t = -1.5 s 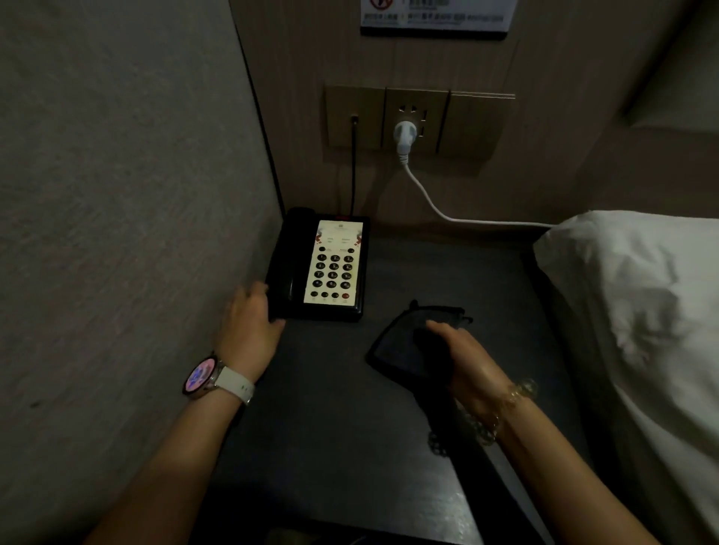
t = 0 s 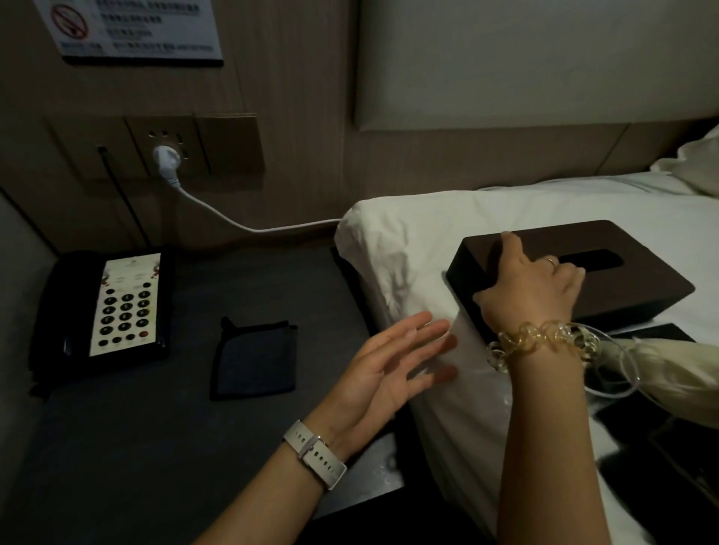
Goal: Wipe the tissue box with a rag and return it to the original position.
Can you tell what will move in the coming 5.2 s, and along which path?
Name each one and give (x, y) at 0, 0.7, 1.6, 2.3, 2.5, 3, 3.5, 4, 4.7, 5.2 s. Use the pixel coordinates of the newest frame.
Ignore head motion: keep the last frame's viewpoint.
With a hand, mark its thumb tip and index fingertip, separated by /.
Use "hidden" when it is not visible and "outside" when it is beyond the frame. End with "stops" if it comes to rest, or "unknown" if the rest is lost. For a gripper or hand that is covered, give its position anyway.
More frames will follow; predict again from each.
dark rag: (256, 360) (256, 360) hidden (265, 365) (318, 288) (269, 291) (91, 369) (92, 412) (219, 298) (265, 277)
brown tissue box: (573, 275) (406, 227) (152, 310) (125, 333) (132, 345) (165, 363) (203, 362) (193, 363) (121, 348) (147, 350)
left hand: (421, 335)/(436, 321) (313, 282)/(356, 283) (65, 324)/(101, 308) outside/(28, 317) outside/(39, 325) (42, 332)/(96, 328) (44, 334)/(112, 323) (51, 331)/(120, 331) outside/(44, 323) outside/(52, 328)
right hand: (489, 296)/(507, 244) (343, 272)/(335, 196) (188, 299)/(195, 261) (265, 356)/(279, 351) (305, 296)/(314, 296) (254, 317)/(266, 275) (109, 397)/(79, 339) (80, 467)/(51, 405) (222, 313)/(223, 274) (264, 275)/(241, 273)

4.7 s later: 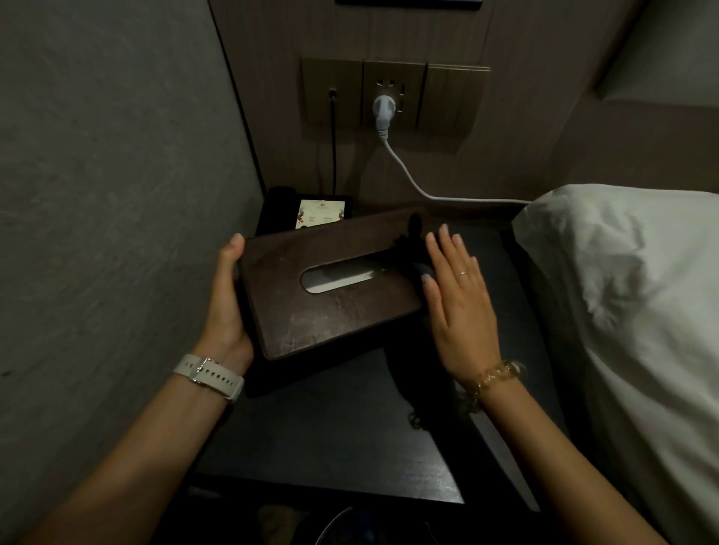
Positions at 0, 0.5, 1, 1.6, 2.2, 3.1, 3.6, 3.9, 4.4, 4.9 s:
dark rag: (416, 258) (466, 248) (476, 252) (458, 264) (451, 248) (508, 263) (534, 272) (495, 266) (490, 256) (505, 274)
brown tissue box: (339, 283) (358, 291) (378, 315) (342, 273) (394, 323) (392, 327) (410, 291) (380, 284) (408, 329) (393, 268)
left hand: (241, 234)/(291, 245) (248, 237)/(294, 251) (277, 245)/(315, 261) (327, 280)/(308, 259) (357, 305)/(360, 294) (344, 295)/(363, 298) (348, 299)/(335, 278) (319, 287)/(311, 263) (326, 322)/(332, 288) (322, 274)/(318, 264)
right hand: (428, 274)/(432, 236) (477, 246)/(451, 239) (451, 273)/(443, 272) (423, 273)/(425, 263) (441, 261)/(430, 255) (472, 256)/(475, 259) (492, 256)/(501, 261) (469, 256)/(459, 261) (468, 276)/(455, 279) (472, 265)/(469, 266)

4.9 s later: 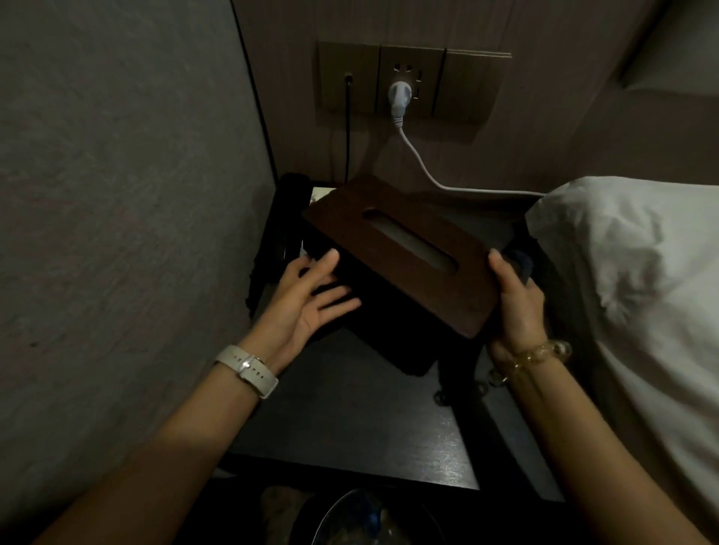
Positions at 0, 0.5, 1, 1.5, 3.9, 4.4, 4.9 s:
dark rag: (518, 265) (461, 265) (479, 247) (531, 242) hidden hidden (540, 309)
brown tissue box: (404, 256) (359, 258) (419, 326) (424, 331) (486, 309) (470, 300) (431, 248)
left hand: (335, 259)/(330, 251) (351, 272)/(322, 242) (386, 332)/(384, 282) (380, 311)/(396, 304) (365, 279)/(376, 274) (354, 268)/(368, 266) (351, 232)/(346, 233)
right hand: (485, 254)/(481, 256) (431, 269)/(425, 264) (446, 256)/(442, 245) (497, 245)/(499, 240) unknown

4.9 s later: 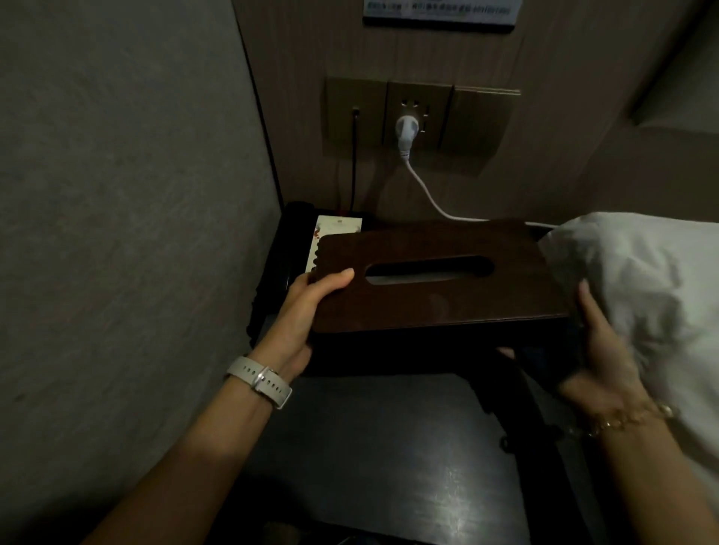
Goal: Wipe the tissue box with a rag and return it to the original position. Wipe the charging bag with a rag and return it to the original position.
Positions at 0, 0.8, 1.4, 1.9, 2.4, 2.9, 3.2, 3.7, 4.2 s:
dark rag: (550, 357) (569, 271) (538, 265) (535, 268) (537, 278) (474, 368) (455, 418) (451, 466) (482, 515)
brown tissue box: (436, 287) (456, 272) (443, 262) (443, 247) (442, 254) stops
left hand: (354, 273)/(349, 269) (405, 272)/(401, 250) (387, 276)/(377, 241) (402, 287)/(393, 235) (405, 285)/(406, 249) (459, 350)/(458, 326) (435, 384)/(426, 385) (426, 438)/(414, 385) outside
right hand: (567, 280)/(514, 283) (539, 290)/(519, 295) (515, 280)/(520, 261) (512, 282)/(518, 262) (514, 292)/(522, 267) (469, 342)/(449, 323) (452, 379)/(441, 369) (467, 437)/(473, 401) outside

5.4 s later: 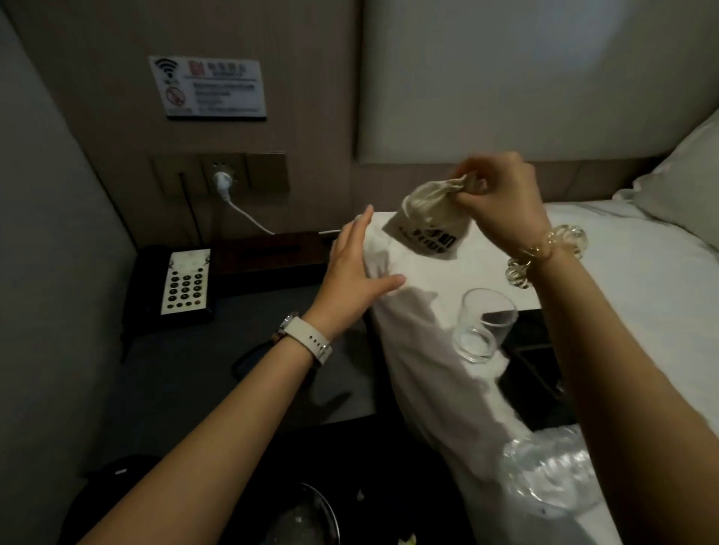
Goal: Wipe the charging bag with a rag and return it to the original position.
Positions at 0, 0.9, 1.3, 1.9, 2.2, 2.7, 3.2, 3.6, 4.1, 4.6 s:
dark rag: (258, 362) (272, 365) (277, 311) (234, 308) (252, 275) (205, 310) (264, 292) (262, 296) (242, 302) (246, 318)
cream drawstring charger bag: (430, 221) (229, 311) (222, 313) (213, 310) (243, 321) (227, 296) (244, 314) (252, 320) (215, 298) (203, 290)
left hand: (405, 276)/(370, 206) (199, 296)/(212, 293) (187, 294)/(202, 292) (193, 303)/(195, 288) (214, 307)/(227, 298) (196, 296)/(214, 289) (210, 296)/(221, 289) (236, 285)/(249, 289) (191, 286)/(221, 282) (175, 268)/(204, 264)
right hand: (459, 193)/(449, 184) (270, 361)/(289, 334) (274, 313)/(276, 313) (229, 325)/(223, 308) (245, 294)/(254, 270) (218, 320)/(205, 315) (273, 289)/(256, 288) (263, 296)/(249, 295) (243, 305)/(240, 301) (251, 307)/(242, 310)

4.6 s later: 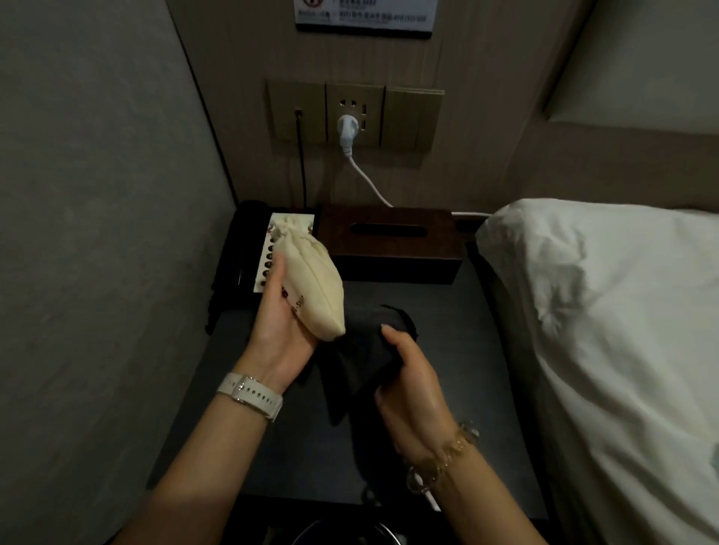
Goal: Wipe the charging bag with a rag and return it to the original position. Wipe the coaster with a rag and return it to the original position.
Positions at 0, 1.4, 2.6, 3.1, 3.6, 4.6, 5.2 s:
dark rag: (371, 348) (364, 332) (403, 446) outside hidden hidden hidden
cream drawstring charger bag: (310, 281) (343, 195) stops
left hand: (283, 252)/(317, 247) (353, 179)/(310, 176) (385, 453)/(389, 407) outside outside outside (690, 184)/(692, 175)
right hand: (376, 327)/(358, 321) (377, 320)/(370, 317) (408, 428)/(424, 391) outside outside outside outside

